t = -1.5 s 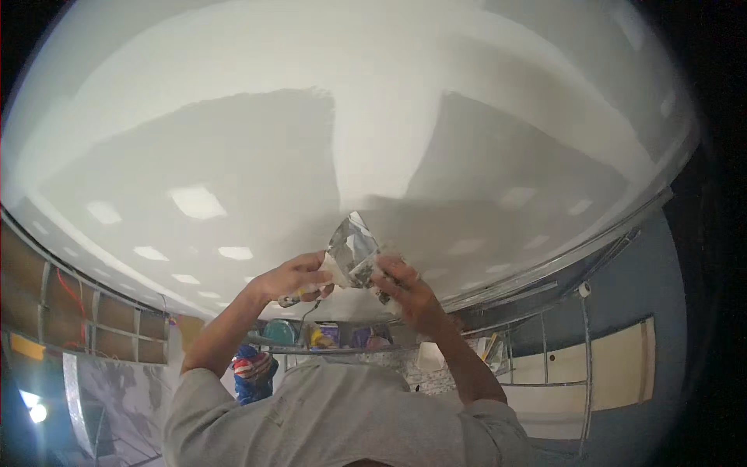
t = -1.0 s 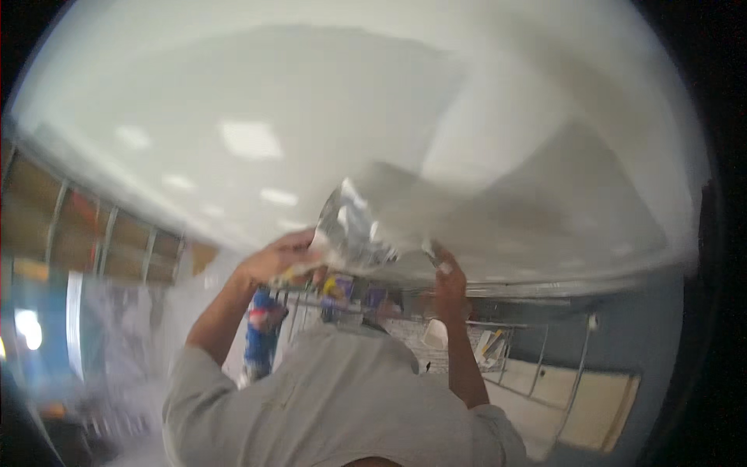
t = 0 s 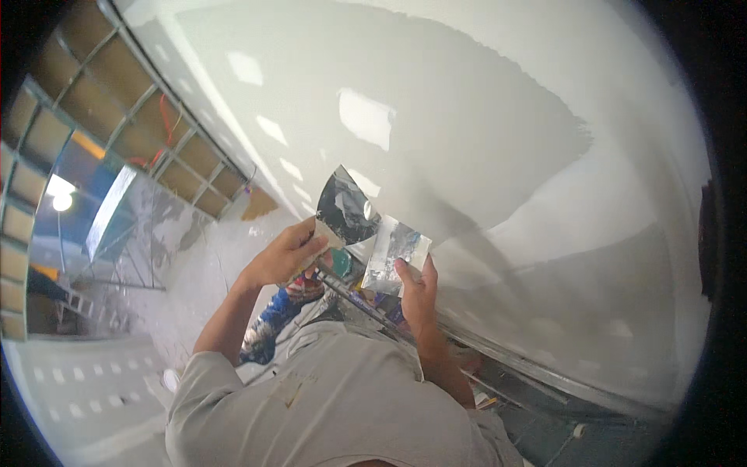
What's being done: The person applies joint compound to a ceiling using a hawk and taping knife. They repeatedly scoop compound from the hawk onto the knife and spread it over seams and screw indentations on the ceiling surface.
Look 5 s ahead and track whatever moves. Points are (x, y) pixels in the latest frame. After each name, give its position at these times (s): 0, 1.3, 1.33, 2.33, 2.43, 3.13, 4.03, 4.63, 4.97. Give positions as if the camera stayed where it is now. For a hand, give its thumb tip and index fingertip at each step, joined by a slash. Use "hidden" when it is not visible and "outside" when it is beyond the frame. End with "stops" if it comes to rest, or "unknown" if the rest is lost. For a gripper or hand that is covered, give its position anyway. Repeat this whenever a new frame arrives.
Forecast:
taping knife with yellow handle: (343, 210) (339, 198) (343, 199) (349, 215) (345, 222) (387, 281) (479, 355) (472, 359) (470, 352)
left hand: (326, 237)/(332, 240) (296, 210)/(300, 217) (299, 214)/(303, 221) (299, 243)/(316, 231) (293, 247)/(312, 233) (338, 316)/(354, 304) (445, 371)/(448, 366) (436, 381)/(448, 371) (429, 381)/(441, 372)

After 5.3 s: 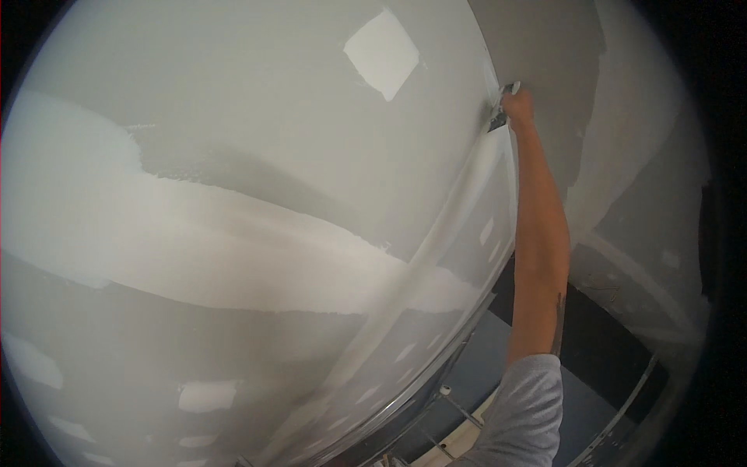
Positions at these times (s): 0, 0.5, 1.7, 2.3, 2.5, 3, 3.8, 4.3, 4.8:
taping knife with yellow handle: (242, 462) (279, 452) (297, 429) (292, 414) (295, 417) (293, 384) outside (237, 457) (292, 463)
rectangular metal scraper: (503, 107) (513, 99) (356, 403) (330, 432) (324, 439) (322, 423) (498, 106) (490, 114) (512, 105)
left hand: outside outside (284, 449)/(292, 449) (288, 440)/(286, 435) (294, 442)/(288, 438) (285, 405)/(274, 403) outside outside outside
right hand: (506, 94)/(511, 96) (516, 102)/(515, 97) (363, 416)/(349, 401) (333, 431)/(331, 422) (324, 440)/(322, 431) (329, 420)/(321, 409) (504, 93)/(509, 95) (499, 99)/(504, 102) (518, 97)/(521, 99)

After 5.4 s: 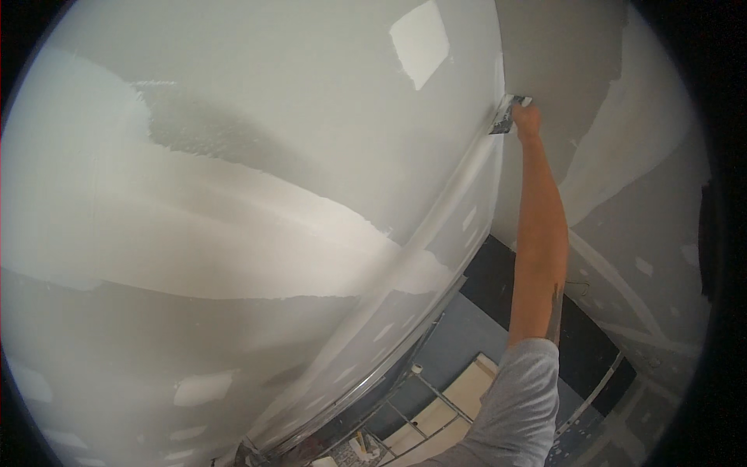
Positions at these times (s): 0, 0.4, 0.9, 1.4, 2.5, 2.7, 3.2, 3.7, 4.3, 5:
taping knife with yellow handle: (247, 454) (250, 457) (269, 451) (308, 442) (377, 405) (389, 417) (412, 402) (405, 400) (387, 419) (400, 406)
rectangular metal scraper: (508, 114) (510, 109) (511, 101) (527, 141) (422, 407) (421, 418) (432, 400) (419, 434) (420, 432) (420, 422)
left hand: outside outside outside outside (381, 424)/(375, 420) (391, 424)/(387, 424) (410, 405)/(407, 409) (407, 404)/(403, 408) (388, 423)/(383, 427) (403, 411)/(399, 414)
right hand: (516, 107)/(519, 110) (518, 95)/(520, 96) (517, 87)/(518, 89) (532, 128)/(534, 129) (422, 421)/(424, 414) (425, 430)/(425, 418) (435, 410)/(432, 398) (424, 435)/(419, 436) (423, 433)/(419, 433) (423, 423)/(420, 423)

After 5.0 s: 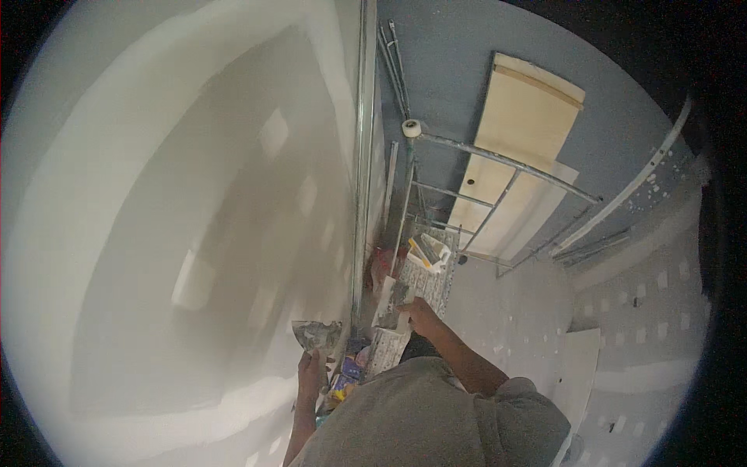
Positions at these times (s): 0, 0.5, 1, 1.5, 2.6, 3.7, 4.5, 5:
taping knife with yellow handle: (315, 336) (337, 246) (319, 234) (309, 259) (314, 229) (322, 139) (354, 70) (350, 100)
rectangular metal scraper: (394, 305) (412, 230) (394, 220) (358, 223) hidden hidden (375, 57) (400, 83)
left hand: (318, 351)/(323, 350) (343, 260)/(343, 257) (322, 255)/(324, 253) (310, 281)/(312, 272) (329, 245)/(322, 244) (332, 153)/(331, 156) (361, 71)/(362, 73) (354, 106)/(356, 113)
right hand: (398, 308)/(397, 302) (417, 232)/(417, 230) (386, 220)/(393, 202) (359, 219)/(361, 210) unknown

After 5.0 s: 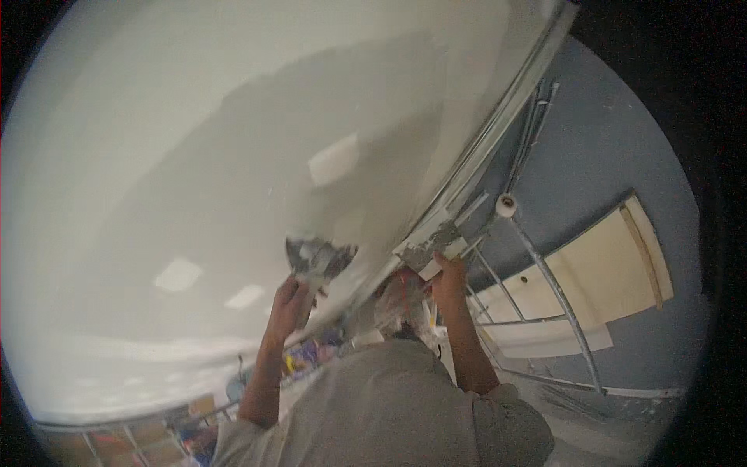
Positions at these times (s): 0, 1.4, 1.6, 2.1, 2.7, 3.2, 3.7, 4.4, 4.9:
taping knife with yellow handle: (317, 262) (358, 313) (362, 314) (347, 326) (336, 342) (336, 343) (342, 340) (388, 284) (388, 270)
rectangular metal scraper: (432, 245) (381, 320) (385, 323) (385, 350) (380, 348) (382, 353) (384, 345) (409, 300) (420, 292)
left hand: (307, 284)/(313, 285) (351, 322)/(355, 325) (353, 326)/(355, 328) (338, 335)/(342, 333) (334, 345)/(335, 347) (333, 346)/(334, 349) (338, 346)/(337, 350) (380, 291)/(387, 291) (376, 285)/(386, 286)
right hand: (431, 254)/(428, 251) (391, 329)/(374, 315) (393, 336)/(375, 323) (389, 349)/(384, 345) (373, 354)/(374, 352) (378, 358)/(379, 358) (394, 347)/(390, 346) (410, 317)/(402, 299) (427, 310)/(410, 291)

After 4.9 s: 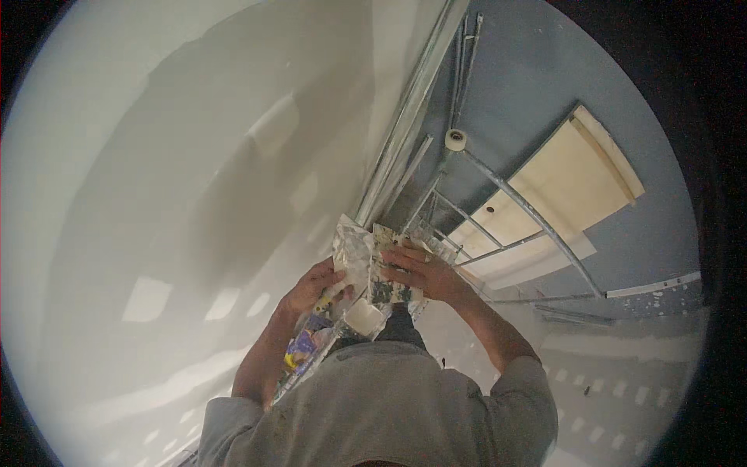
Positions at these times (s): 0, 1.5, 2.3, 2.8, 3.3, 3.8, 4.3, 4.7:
taping knife with yellow handle: (350, 251) (382, 214) (411, 162) (418, 160) (414, 170) (409, 164) (410, 164) (413, 147)
rectangular metal scraper: (394, 266) (440, 189) (452, 152) (442, 156) (444, 155) (444, 170) (445, 178) (463, 124)
left hand: (343, 273)/(353, 269) (369, 228)/(377, 226) (405, 176)/(407, 175) (413, 175)/(412, 154) (409, 175)/(415, 158) (408, 181)/(414, 182) (410, 183)/(414, 181) (411, 163)/(411, 158)
right hand: (408, 282)/(383, 270) (451, 193)/(441, 192) (460, 165)/(448, 146) (452, 159)/(443, 152) (455, 159)/(454, 151) (459, 178)/(441, 164) (462, 185)/(440, 174) (474, 137)/(467, 126)

